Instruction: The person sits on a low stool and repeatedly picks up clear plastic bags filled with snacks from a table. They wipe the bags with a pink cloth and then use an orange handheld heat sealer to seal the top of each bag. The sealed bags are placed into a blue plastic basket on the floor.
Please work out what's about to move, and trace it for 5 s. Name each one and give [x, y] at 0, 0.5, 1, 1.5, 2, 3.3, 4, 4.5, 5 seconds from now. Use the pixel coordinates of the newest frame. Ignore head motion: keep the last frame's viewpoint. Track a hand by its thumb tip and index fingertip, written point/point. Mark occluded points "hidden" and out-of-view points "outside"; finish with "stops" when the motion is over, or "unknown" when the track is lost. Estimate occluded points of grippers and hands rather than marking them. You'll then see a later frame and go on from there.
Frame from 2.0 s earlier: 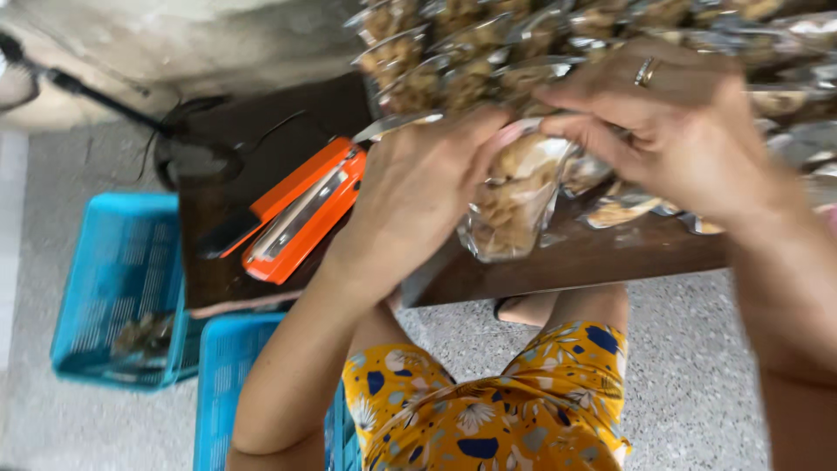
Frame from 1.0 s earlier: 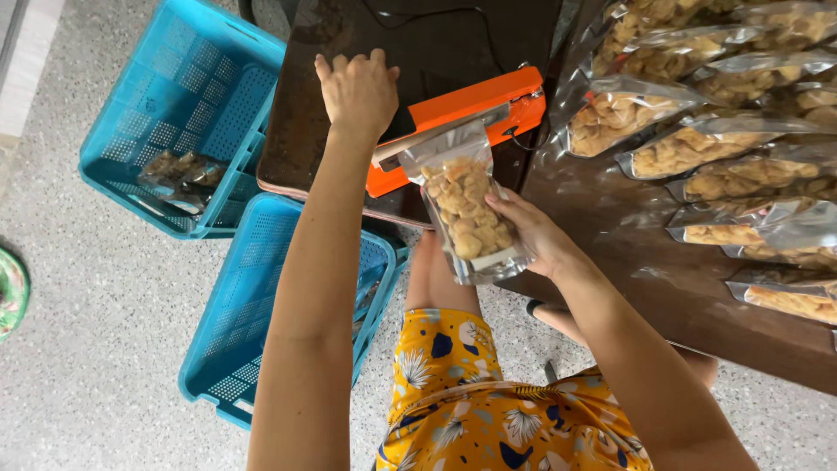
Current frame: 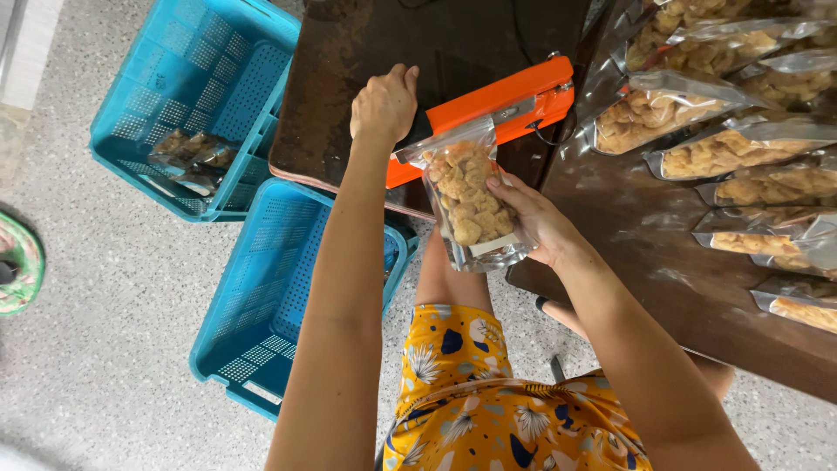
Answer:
clear snack bag: [468, 196] [470, 197] [470, 198] [472, 197] [471, 196] [314, 245] [372, 258] [393, 258] [381, 267]
orange heat sealer: [476, 119] [475, 120] [474, 121] [474, 121] [475, 120] [458, 122] stops
left hand: [414, 69]/[404, 85] [414, 72]/[409, 85] [414, 74]/[411, 86] [414, 74]/[411, 84] [415, 70]/[409, 80] [283, 248]/[288, 235] [356, 250]/[362, 234] [397, 261]/[390, 236] [364, 270]/[348, 263]
right hand: [495, 180]/[479, 172] [495, 181]/[478, 173] [495, 181]/[478, 175] [495, 182]/[479, 173] [495, 182]/[479, 172] [402, 241]/[392, 213] [481, 219]/[479, 202] [508, 212]/[506, 196] [536, 220]/[530, 202]

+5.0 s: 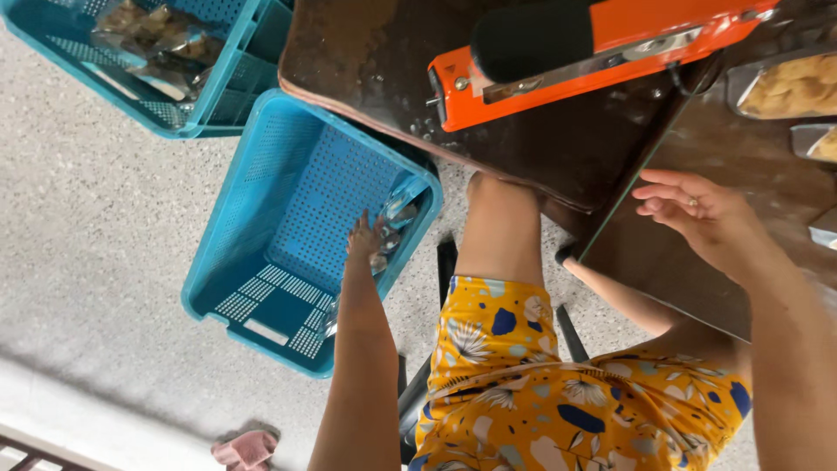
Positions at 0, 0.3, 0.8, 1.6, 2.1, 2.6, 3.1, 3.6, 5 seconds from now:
clear snack bag: hidden hidden hidden outside outside outside outside [702, 274] [603, 163]
orange heat sealer: [595, 55] [595, 55] [595, 55] [595, 55] [595, 55] [595, 55] [595, 55] [623, 64] [586, 43]
left hand: [385, 214]/[364, 202] [384, 242]/[365, 235] [368, 244]/[342, 238] outside outside unknown
right hand: [654, 207]/[644, 178] [650, 210]/[642, 186] [672, 207]/[664, 178] outside outside unknown

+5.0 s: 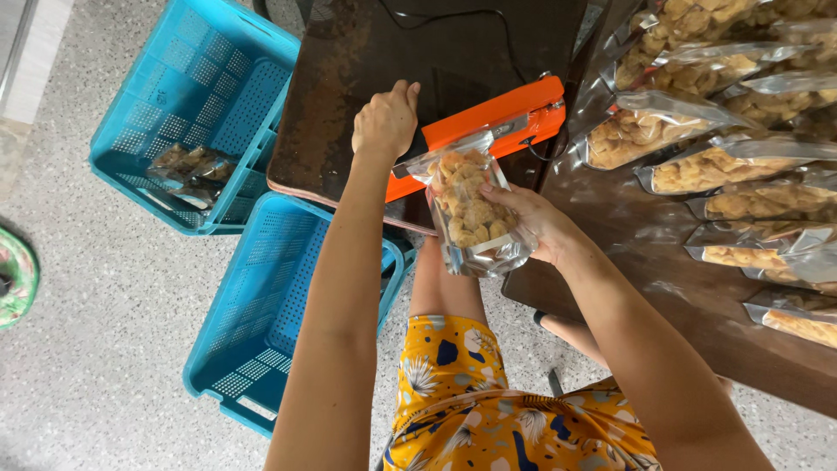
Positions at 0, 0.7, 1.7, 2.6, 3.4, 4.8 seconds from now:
clear snack bag: [471, 205] [472, 205] [472, 204] [483, 239] [317, 325] [324, 378]
orange heat sealer: [471, 136] [469, 135] [469, 136] [452, 144] stops
left hand: [415, 85]/[405, 99] [419, 88]/[416, 98] [417, 96]/[423, 96] [434, 71]/[432, 62] [265, 316]/[266, 303] [321, 379]/[304, 348]
right hand: [489, 187]/[477, 194] [490, 187]/[475, 196] [490, 187]/[473, 195] [494, 237]/[485, 220] [384, 330]/[370, 272] [587, 266]/[587, 235]

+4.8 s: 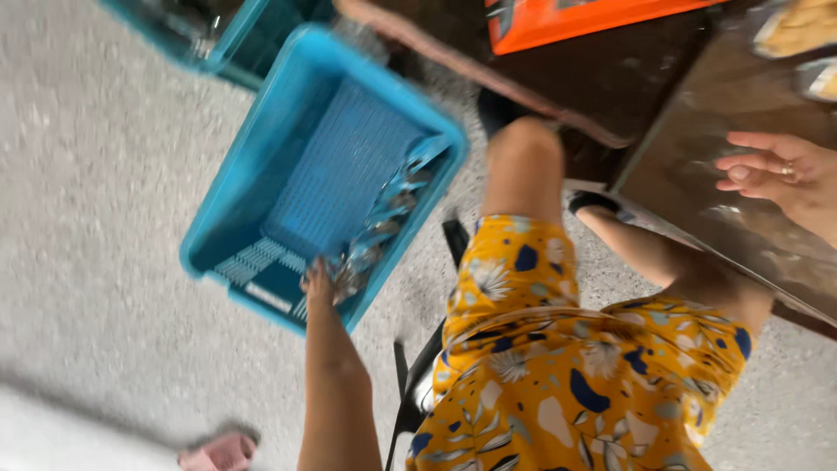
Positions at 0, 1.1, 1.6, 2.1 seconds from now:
left hand: [339, 278]/[321, 242] outside unknown
right hand: [739, 174]/[735, 140] outside outside outside

